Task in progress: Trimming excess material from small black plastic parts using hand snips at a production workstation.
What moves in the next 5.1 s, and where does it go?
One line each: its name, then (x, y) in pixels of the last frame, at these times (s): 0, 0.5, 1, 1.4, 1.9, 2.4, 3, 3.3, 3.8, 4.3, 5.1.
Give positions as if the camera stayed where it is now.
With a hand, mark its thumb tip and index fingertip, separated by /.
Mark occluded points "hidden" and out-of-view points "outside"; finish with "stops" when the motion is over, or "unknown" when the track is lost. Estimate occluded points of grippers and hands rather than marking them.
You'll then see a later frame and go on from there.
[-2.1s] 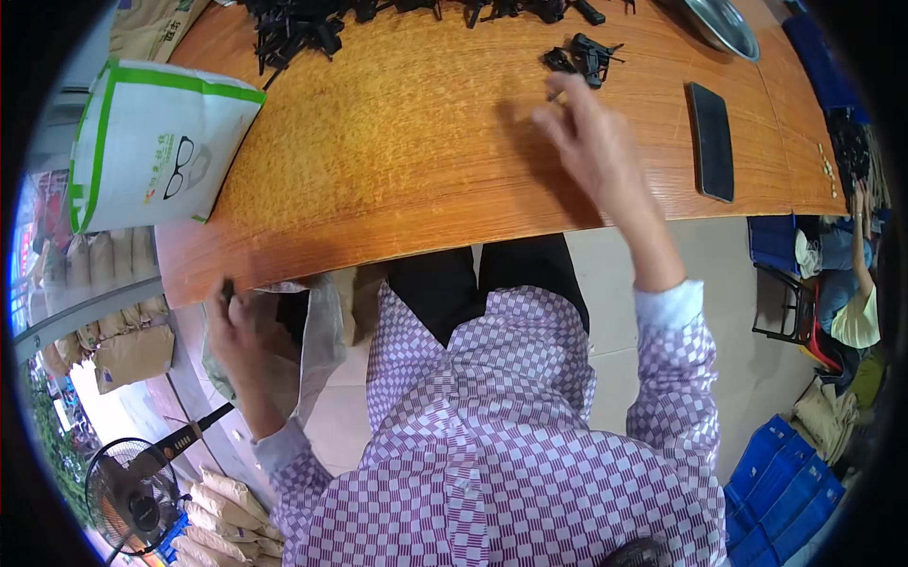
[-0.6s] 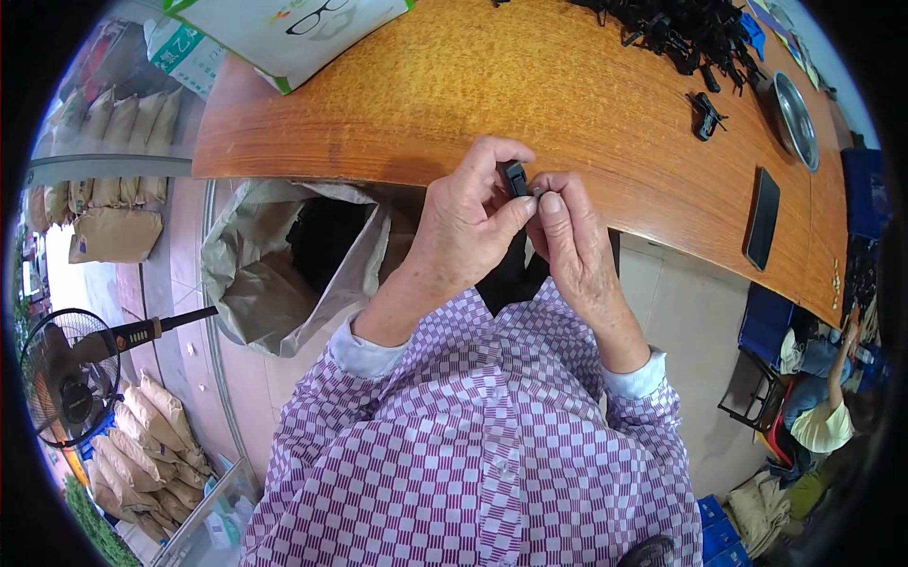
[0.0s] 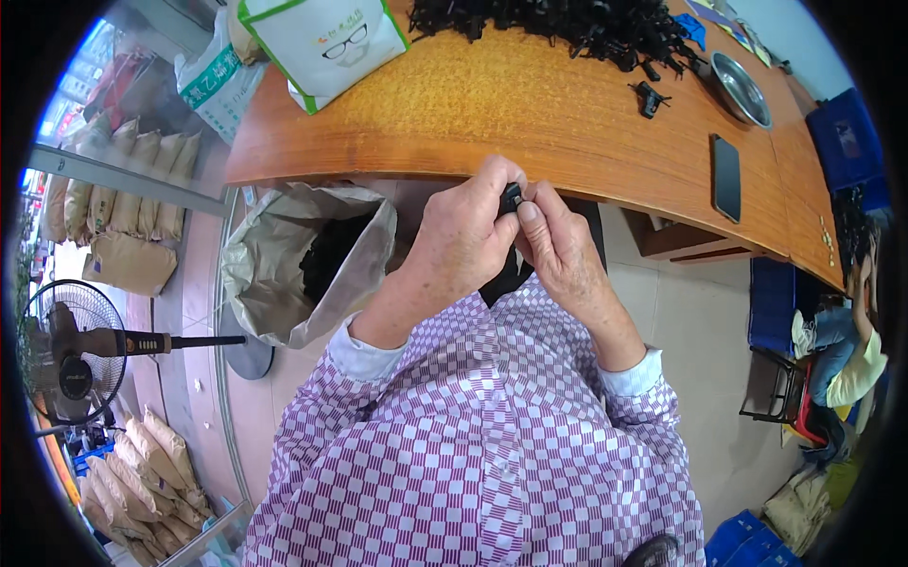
red-handled trimming tool: (519, 215) (526, 249) (543, 260) (556, 247) (540, 292) (536, 294) hidden hidden hidden hidden hidden
small black plastic part: (509, 197) (515, 183) (506, 193) (522, 206) (514, 198) (518, 202) (303, 216) hidden hidden hidden hidden
small black plastic part: (650, 105) (650, 105) (650, 105) (650, 105) (650, 105) (650, 105) (650, 105) (652, 91) (547, 107) (486, 246) (477, 234)
left hand: (516, 215)/(511, 186) (506, 198)/(507, 166) (482, 203)/(511, 164) (513, 236)/(534, 194) (502, 226)/(512, 180) (507, 223)/(521, 185) (310, 219)/(303, 196) (351, 206)/(340, 178) (471, 149)/(487, 143) (493, 214)/(516, 205) (482, 235)/(494, 197)
right hand: (523, 203)/(518, 212) (528, 198)/(519, 204) (536, 189)/(525, 178) (527, 207)/(514, 197) (539, 214)/(504, 198) (526, 212)/(501, 196) (627, 103)/(650, 101) (641, 100)/(665, 102) (563, 115)/(566, 95) (535, 228)/(517, 204) (501, 225)/(483, 204)

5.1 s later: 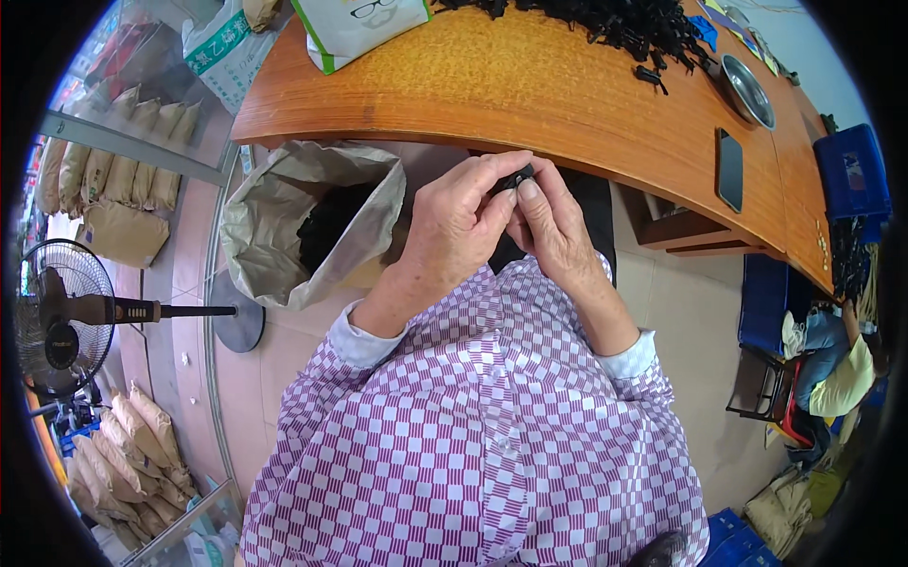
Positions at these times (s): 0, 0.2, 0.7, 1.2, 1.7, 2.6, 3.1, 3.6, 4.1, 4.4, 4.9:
red-handled trimming tool: hidden hidden (566, 214) (574, 212) (557, 172) (639, 133) (667, 122) (622, 108) (620, 109) (630, 118) (596, 106)
small black plastic part: (514, 179) (528, 176) (523, 160) (583, 192) (564, 140) (572, 73) hidden hidden hidden (549, 46) hidden
small black plastic part: (647, 75) (647, 75) (647, 75) (647, 75) (647, 75) (647, 75) (655, 65) (576, 64) (553, 66) (530, 50) (566, 69)
small black plastic part: hidden hidden hidden hidden hidden hidden hidden hidden (601, 87) (635, 79) (617, 59)
left hand: (505, 193)/(521, 156) (503, 192)/(522, 156) (503, 167)/(502, 127) (539, 197)/(549, 161) (539, 182)/(545, 154) (565, 105)/(562, 101) (557, 98)/(557, 101) (583, 88)/(577, 75) (557, 85)/(560, 90) (538, 65)/(541, 68) (566, 93)/(558, 72)
right hand: (525, 183)/(506, 164) (525, 180)/(502, 163) (546, 178)/(533, 171) (558, 177)/(552, 182) (559, 169)/(544, 187) (622, 105)/(623, 114) (659, 90)/(657, 98) (597, 85)/(595, 86) (607, 73)/(595, 75) (646, 69)/(629, 71) (560, 97)/(580, 68)

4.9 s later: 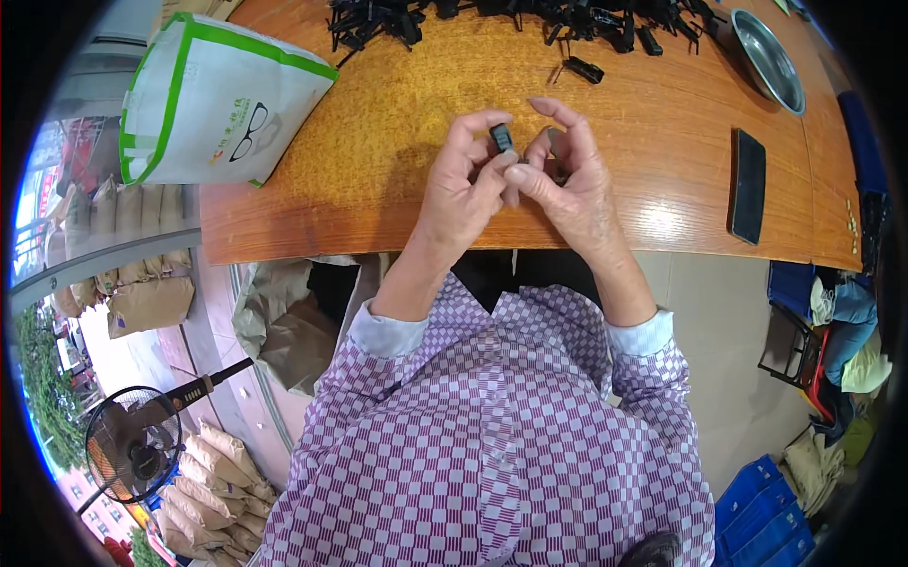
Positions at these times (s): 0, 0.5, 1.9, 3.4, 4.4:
red-handled trimming tool: (556, 167) (560, 211) (559, 238) (544, 254) hidden
small black plastic part: (501, 140) (509, 180) (479, 152) (519, 163) (286, 304)
small black plastic part: (583, 69) (583, 69) (583, 69) (583, 69) (572, 85)
left hand: (513, 157)/(501, 120) (522, 197)/(519, 150) (486, 154)/(488, 117) (515, 182)/(520, 143) (286, 312)/(270, 299)
right hand: (504, 172)/(530, 105) (524, 178)/(528, 145) (550, 169)/(537, 170) (532, 165)/(507, 154) (575, 97)/(585, 77)

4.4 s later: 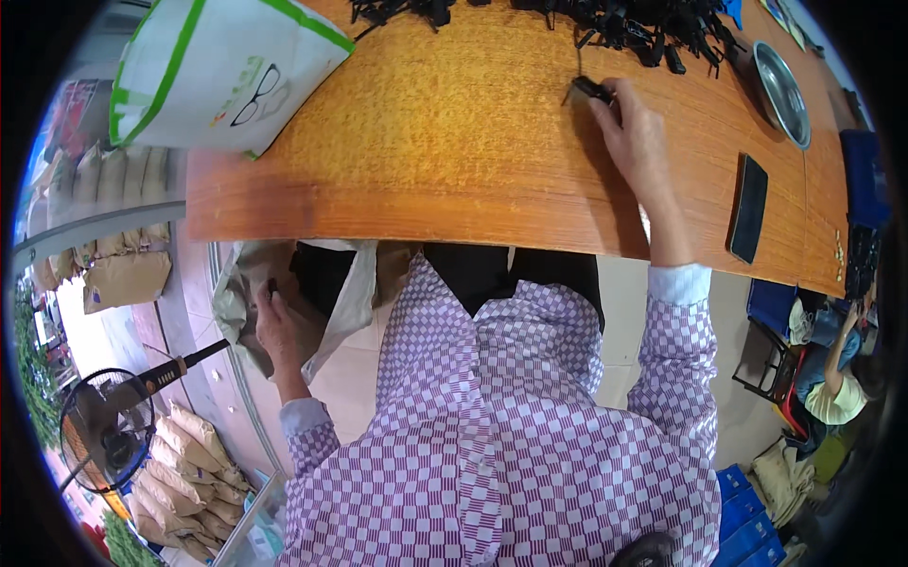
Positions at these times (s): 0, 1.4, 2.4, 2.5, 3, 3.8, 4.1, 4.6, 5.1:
red-handled trimming tool: hidden hidden (543, 244) (545, 247) (572, 264) (536, 265) (620, 174) (695, 84) hidden
small black plastic part: (594, 89) (468, 227) (460, 202) (467, 207) (539, 255) (507, 180) (502, 155) (473, 149) (515, 242)
small black plastic part: (674, 60) (674, 60) (674, 60) (674, 60) (674, 60) (674, 60) (674, 60) (676, 59) (688, 90)
left hand: (270, 296)/(254, 282) (487, 242)/(476, 211) (454, 193)/(468, 162) (458, 197)/(475, 165) (532, 255)/(552, 212) (499, 199)/(510, 159) (491, 181)/(499, 143) (466, 171)/(475, 142) (498, 198)/(515, 204)
right hand: (595, 101)/(606, 83) (493, 234)/(488, 234) (518, 200)/(508, 189) (524, 203)/(513, 188) (544, 233)/(534, 229) (518, 185)/(490, 182) (497, 171)/(479, 170) (671, 61)/(684, 62) (689, 99)/(699, 100)

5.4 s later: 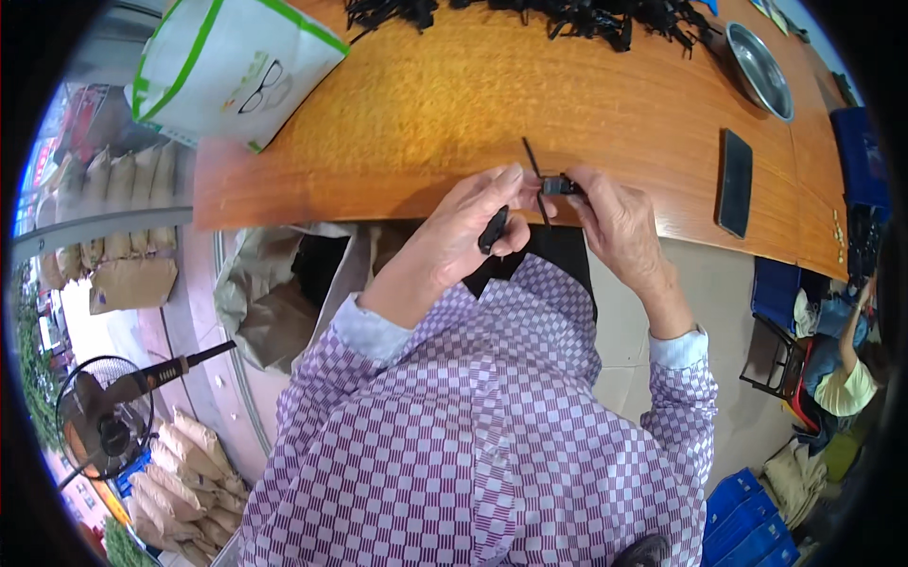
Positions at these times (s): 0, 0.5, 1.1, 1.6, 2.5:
small black plastic part: (492, 230) (486, 272) (471, 209) hidden hidden
small black plastic part: (559, 186) (538, 231) (501, 181) (488, 177) (535, 207)
left hand: (508, 162)/(538, 184) (527, 228)/(547, 216) (499, 197)/(511, 164) (492, 182)/(500, 154) (528, 216)/(537, 174)
right hand: (579, 193)/(580, 169) (552, 239)/(548, 208) (515, 187)/(501, 172) (500, 179)/(499, 162) (548, 201)/(539, 196)

